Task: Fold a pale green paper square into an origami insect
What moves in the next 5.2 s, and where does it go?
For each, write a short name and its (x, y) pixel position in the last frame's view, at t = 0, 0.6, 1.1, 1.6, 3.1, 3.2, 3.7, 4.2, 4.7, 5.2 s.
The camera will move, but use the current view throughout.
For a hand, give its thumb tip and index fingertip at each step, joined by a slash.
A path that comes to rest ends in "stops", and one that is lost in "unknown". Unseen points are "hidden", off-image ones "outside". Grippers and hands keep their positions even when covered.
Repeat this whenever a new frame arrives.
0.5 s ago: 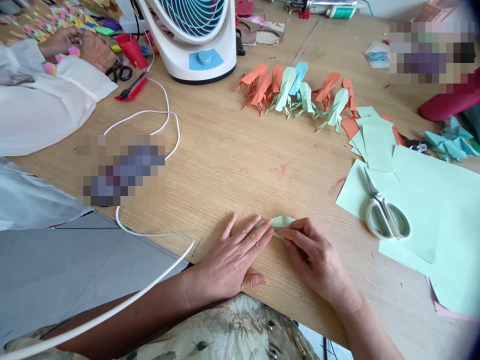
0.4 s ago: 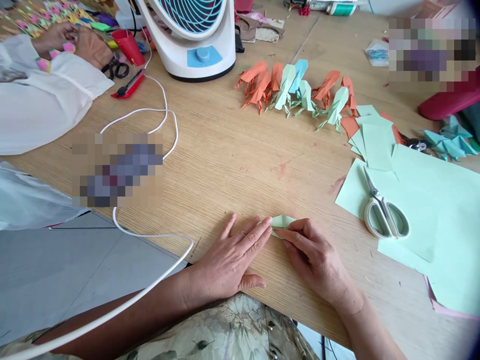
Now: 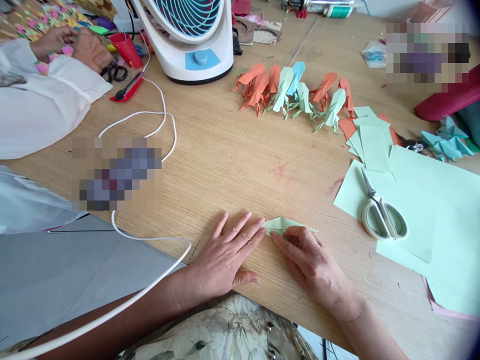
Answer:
pale green folded origami paper: (281, 226) (281, 230) (276, 241) (288, 241) (287, 237) (286, 236) (286, 236) (282, 233) stops
left hand: (262, 277)/(265, 230) (265, 294)/(267, 254) (266, 237)/(279, 234) (280, 246)/(280, 228) (279, 239)/(286, 233) (276, 241)/(287, 233) (272, 258)/(288, 234) (266, 232)/(282, 229) (278, 236)/(275, 236) (273, 232)/(269, 234)
right hand: (290, 250)/(271, 234) (291, 263)/(275, 245) (300, 255)/(282, 251) (308, 253)/(293, 240) (290, 249)/(284, 240) (292, 250)/(285, 243) stops

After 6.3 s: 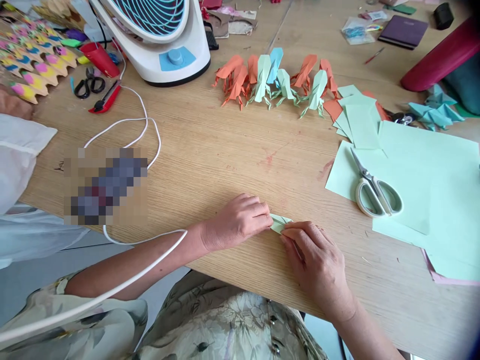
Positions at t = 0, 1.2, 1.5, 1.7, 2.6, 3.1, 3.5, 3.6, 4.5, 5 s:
left hand: (271, 226)/(267, 226) (261, 217)/(259, 221) (262, 215)/(257, 221) (264, 216)/(258, 220) (259, 213)/(257, 218) (260, 213)/(258, 217) (261, 216)/(259, 216) (265, 219)/(262, 217) (266, 217)/(261, 219) (263, 214)/(256, 215)
right hand: (288, 237)/(282, 240) (289, 234)/(285, 234) (290, 234)/(286, 233) (290, 232)/(285, 232) (289, 230)/(285, 232) stops

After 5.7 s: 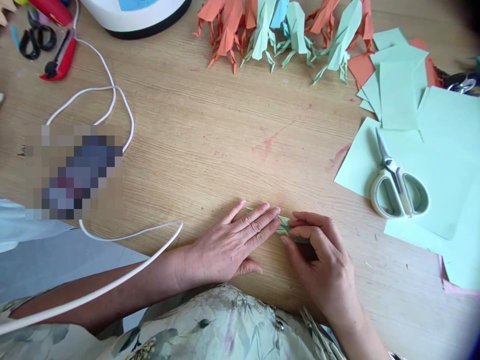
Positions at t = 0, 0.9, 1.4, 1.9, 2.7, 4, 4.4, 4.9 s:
right hand: (290, 238)/(290, 237) (291, 236)/(292, 241) (292, 237)/(290, 238) (290, 235)/(285, 234) (296, 243)/(295, 246) (291, 251)/(281, 231) (278, 252)/(279, 233) (289, 253)/(277, 231)

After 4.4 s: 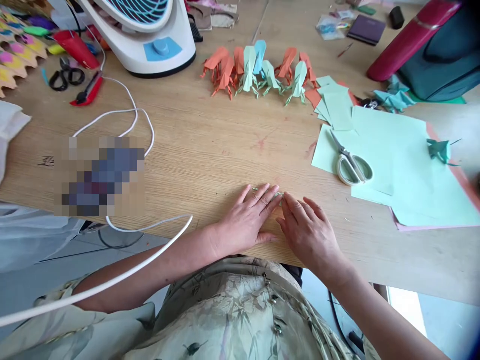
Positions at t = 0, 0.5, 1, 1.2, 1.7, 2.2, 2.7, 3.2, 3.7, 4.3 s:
pale green folded origami paper: (279, 197) (277, 200) (280, 199) (280, 201) (269, 199) (259, 197) (276, 200) (275, 200) (277, 201) (285, 199)
left hand: (278, 238)/(281, 198) (276, 239)/(272, 199) (283, 242)/(281, 200) (283, 242)/(280, 200) (280, 234)/(281, 200) (274, 230)/(281, 201) (268, 227)/(272, 198) (271, 233)/(272, 199) (274, 208)/(279, 196) (277, 205)/(279, 201)
right hand: (282, 218)/(280, 206) (290, 220)/(278, 205) (291, 220)/(280, 207) (289, 221)/(279, 204) (279, 222)/(275, 203) (273, 222)/(273, 203) (278, 223)/(278, 204) (277, 223)/(276, 204) (280, 223)/(276, 203) (292, 204)/(290, 207)

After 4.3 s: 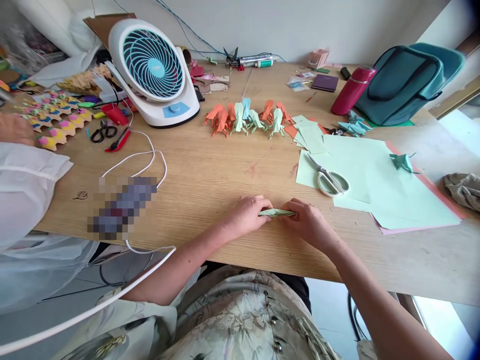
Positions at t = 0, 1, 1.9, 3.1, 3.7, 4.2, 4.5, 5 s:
pale green folded origami paper: (275, 212) (272, 188) (270, 190) (269, 198) (267, 203) (271, 216) stops
left hand: (270, 218)/(271, 214) (272, 193)/(268, 201) (268, 193)/(267, 198) (266, 200)/(264, 195) (266, 204)/(264, 200) (265, 216)/(262, 217) (266, 220)/(267, 222) (256, 229)/(272, 221)
right hand: (281, 215)/(281, 218) (274, 193)/(276, 196) (276, 189)/(281, 199) (276, 196)/(278, 203) (277, 202)/(276, 206) (277, 214)/(274, 216) (279, 214)/(276, 218) (291, 229)/(275, 224)

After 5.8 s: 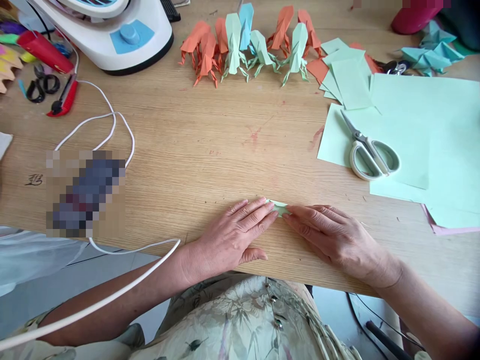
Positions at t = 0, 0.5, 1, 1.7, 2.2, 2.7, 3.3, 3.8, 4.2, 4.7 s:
pale green folded origami paper: (280, 209) (277, 208) (272, 209) (279, 213) (268, 213) (269, 217) (259, 233) (258, 254) (267, 237) (280, 214)
left hand: (267, 256)/(281, 216) (266, 249)/(280, 220) (268, 259)/(281, 218) (272, 259)/(277, 210) (269, 268)/(277, 214) (265, 268)/(277, 222) (266, 290)/(277, 245) (260, 277)/(267, 266) (268, 261)/(274, 250) (273, 216)/(276, 212)
right hand: (306, 233)/(282, 221) (301, 230)/(283, 211) (286, 229)/(276, 209) (286, 232)/(278, 207) (284, 234)/(275, 212) (283, 242)/(274, 221) (280, 269)/(276, 241) (288, 279)/(269, 272) (301, 259)/(277, 255) (297, 222)/(283, 215)

